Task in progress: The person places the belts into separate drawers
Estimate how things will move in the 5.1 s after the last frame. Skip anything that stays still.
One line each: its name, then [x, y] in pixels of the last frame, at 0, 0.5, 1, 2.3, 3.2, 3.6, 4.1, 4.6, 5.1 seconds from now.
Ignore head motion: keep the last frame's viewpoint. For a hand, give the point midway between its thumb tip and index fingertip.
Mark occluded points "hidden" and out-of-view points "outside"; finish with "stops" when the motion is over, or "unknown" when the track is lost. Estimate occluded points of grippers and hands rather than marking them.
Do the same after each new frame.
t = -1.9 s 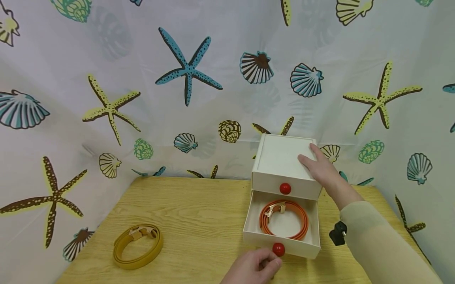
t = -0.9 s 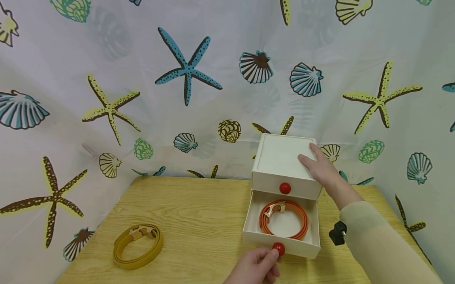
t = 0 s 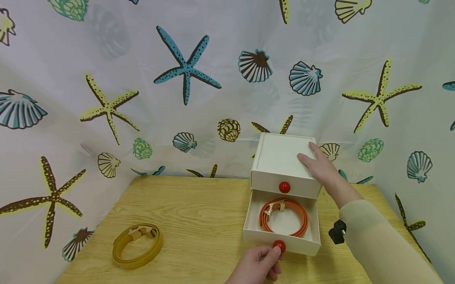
white middle drawer with red knob: [282, 239] [282, 235] [281, 230] [282, 219] [282, 210] [283, 209] [283, 206] [283, 204] [283, 202]
left hand: [263, 243] [264, 239] [264, 234] [265, 221] [266, 212] [267, 210] [267, 206] stops

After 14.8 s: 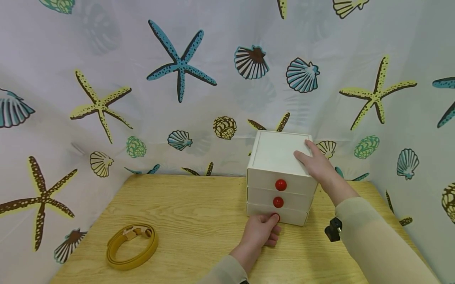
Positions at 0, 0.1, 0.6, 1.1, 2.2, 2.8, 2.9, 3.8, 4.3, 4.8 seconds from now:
white bottom drawer with red knob: [279, 215] [279, 215] [279, 216] [279, 217] [278, 222] [277, 226] [277, 227] [277, 233] [277, 236] [276, 240]
left hand: [262, 211] [262, 211] [262, 211] [262, 212] [261, 221] [261, 226] [261, 226] [262, 234] [262, 236] [261, 240]

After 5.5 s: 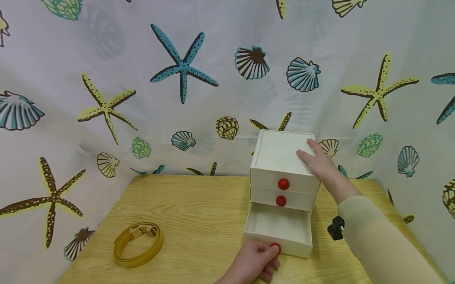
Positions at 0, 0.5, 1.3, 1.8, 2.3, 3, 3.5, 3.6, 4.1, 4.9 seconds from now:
white bottom drawer with red knob: [279, 242] [278, 245] [278, 249] [279, 249] [278, 250] [278, 252] stops
left hand: [262, 243] [262, 246] [263, 251] [263, 252] [262, 252] [262, 255] [260, 257] [260, 257] [259, 257] [252, 253]

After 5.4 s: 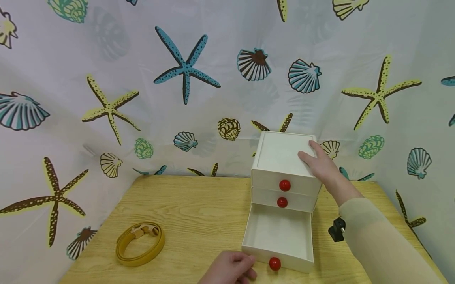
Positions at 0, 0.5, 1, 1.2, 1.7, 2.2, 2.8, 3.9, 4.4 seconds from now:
left hand: [241, 249] [228, 245] [215, 237] [210, 233] [193, 221] [177, 218] [163, 219] [155, 230] [156, 230]

